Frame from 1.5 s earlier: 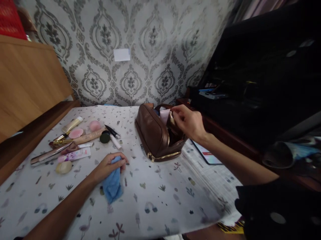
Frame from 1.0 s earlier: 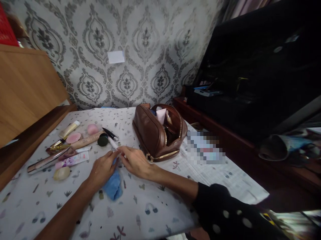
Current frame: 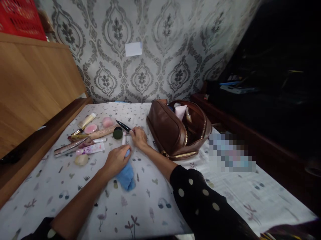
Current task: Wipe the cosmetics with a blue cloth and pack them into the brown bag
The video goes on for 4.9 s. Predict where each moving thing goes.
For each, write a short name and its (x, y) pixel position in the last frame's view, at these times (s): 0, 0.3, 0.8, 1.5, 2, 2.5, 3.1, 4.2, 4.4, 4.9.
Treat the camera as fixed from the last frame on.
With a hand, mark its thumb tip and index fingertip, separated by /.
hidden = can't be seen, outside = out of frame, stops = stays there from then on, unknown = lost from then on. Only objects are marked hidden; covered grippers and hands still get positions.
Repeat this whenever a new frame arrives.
blue cloth: (126, 175) (125, 172) (127, 178) (125, 173) (126, 171) (129, 173) (127, 168) (127, 172) (127, 170) (125, 169)
black cosmetic tube with silver cap: (125, 127) (125, 129) (118, 149) (132, 152) (132, 153) (128, 154) (134, 153) (124, 154) (130, 154) (129, 153)
left hand: (130, 151)/(131, 153) (130, 147)/(131, 148) (135, 151)/(136, 150) (128, 147)/(129, 148) (129, 147)/(125, 144) (135, 153)/(137, 151) (129, 147)/(127, 152) (132, 148)/(130, 152) (130, 146)/(127, 152) (127, 145)/(124, 151)
right hand: (131, 131)/(131, 132) (133, 136)/(132, 138) (134, 157)/(134, 159) (136, 154)/(134, 153) (135, 154)/(135, 154) (135, 156)/(135, 156) (135, 153)/(134, 153) (134, 154)/(133, 153) (134, 153)/(134, 153) (136, 150)/(135, 152)

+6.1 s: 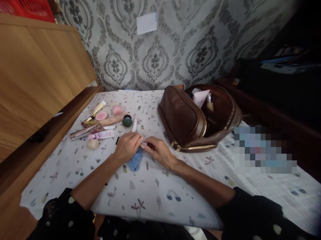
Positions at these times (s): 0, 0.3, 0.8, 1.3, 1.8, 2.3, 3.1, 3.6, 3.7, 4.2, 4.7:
black cosmetic tube with silver cap: (132, 143) (139, 142) (139, 140) (139, 142) stops
left hand: (141, 137)/(139, 142) (140, 136)/(138, 143) (136, 133)/(133, 139) (139, 135)/(137, 141) stops
right hand: (140, 144)/(143, 148) (141, 143)/(143, 147) (145, 139)/(145, 141) (143, 143)/(141, 142) (143, 144)/(140, 142) (145, 139)/(144, 138) (145, 139)/(152, 147) (146, 143)/(145, 141) (146, 142)/(145, 141) (146, 139)/(151, 147) (145, 141)/(151, 147)

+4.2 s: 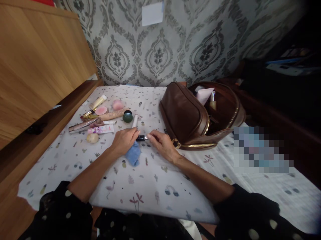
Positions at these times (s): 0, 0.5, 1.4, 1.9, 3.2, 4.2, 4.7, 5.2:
left hand: (138, 131)/(135, 137) (138, 132)/(135, 137) (138, 131)/(135, 137) (139, 131)/(136, 137) (139, 132)/(135, 138) (145, 136)/(142, 139) (142, 133)/(138, 138) (136, 127)/(135, 130)
right hand: (147, 135)/(151, 143) (146, 136)/(151, 143) (146, 139)/(143, 134) (147, 138)/(143, 134) (146, 137)/(149, 142) (144, 141)/(146, 143) (143, 140)/(146, 143) (147, 136)/(149, 140)

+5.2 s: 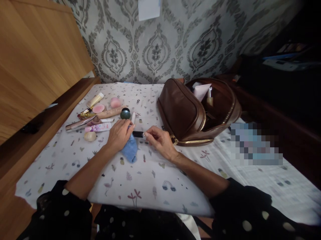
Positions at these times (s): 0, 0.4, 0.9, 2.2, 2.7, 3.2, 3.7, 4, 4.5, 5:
blue cloth: (130, 148) (129, 147) (129, 148) (132, 147) (131, 145) (129, 143) (128, 139) (127, 137) (132, 141) (133, 143)
black cosmetic tube with silver cap: (136, 134) (135, 133) (135, 134) (140, 134) (142, 131) (140, 130) (145, 135) (145, 134) (177, 115) (241, 80)
left hand: (134, 125)/(132, 127) (133, 123)/(128, 129) (134, 125)/(131, 128) (140, 135)/(142, 129) (138, 134)/(139, 127) (132, 123)/(130, 130) (132, 118)/(132, 129) (131, 119)/(130, 128) (135, 121)/(133, 129) (137, 122)/(135, 130)
right hand: (144, 133)/(146, 137) (143, 136)/(142, 134) (142, 136)/(142, 136) (143, 134)/(144, 135) (151, 126)/(152, 130) (151, 123)/(152, 127) (160, 131)/(161, 134) (163, 132)/(162, 131) (207, 104)/(203, 102) (290, 50)/(285, 50)

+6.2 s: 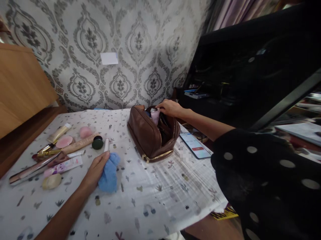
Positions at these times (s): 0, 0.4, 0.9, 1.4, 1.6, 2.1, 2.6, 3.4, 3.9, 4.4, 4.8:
white lip balm stick: (107, 145) (107, 145) (107, 145) (107, 145) (107, 145) (107, 145) (107, 145) (112, 151) (112, 153) (121, 158) (120, 160)
left hand: (111, 151)/(110, 160) (111, 151)/(111, 159) (112, 152)/(110, 160) (112, 153)/(111, 160) (113, 153)/(111, 161) (113, 158)/(112, 159) (111, 157)/(111, 155) (116, 164)/(119, 161) (113, 160)/(114, 155) (111, 156)/(112, 153) (108, 154)/(112, 154)
right hand: (160, 110)/(156, 108) (162, 108)/(157, 102) (163, 110)/(157, 108) (165, 111)/(157, 107) (162, 114)/(156, 109) (126, 155)/(118, 154) (121, 153)/(115, 150) (118, 159)/(112, 156) (119, 164)/(116, 162) (121, 159)/(116, 155) (118, 161)/(118, 159)

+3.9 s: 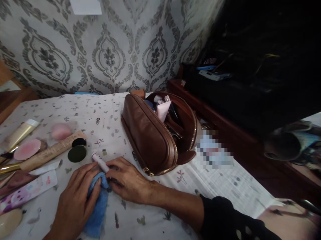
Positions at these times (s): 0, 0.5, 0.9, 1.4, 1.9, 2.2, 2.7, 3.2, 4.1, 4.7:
blue cloth: (97, 205) (97, 202) (95, 201) (96, 207) (94, 204) (93, 207) (89, 215) (93, 211) (89, 214) (94, 209)
white lip balm stick: (101, 163) (113, 169) (111, 173) (112, 174) (114, 163) (114, 163) (112, 165) (109, 183) (103, 195) (107, 179)
left hand: (99, 181)/(102, 172) (96, 176)/(99, 167) (92, 173)/(98, 168) (103, 179)/(104, 174) (100, 177)/(100, 171) (100, 178)/(96, 182) (93, 179)/(90, 193) (94, 179)/(97, 175) (86, 176)/(93, 181) (95, 177)/(96, 182)
right hand: (109, 183)/(105, 181) (113, 174)/(105, 170) (108, 177)/(109, 175) (109, 176)/(109, 176) (108, 169)/(114, 165) (106, 172)/(113, 165) (103, 180)/(108, 164) (97, 192)/(106, 185) (94, 212)/(102, 194) (97, 190)/(106, 177)

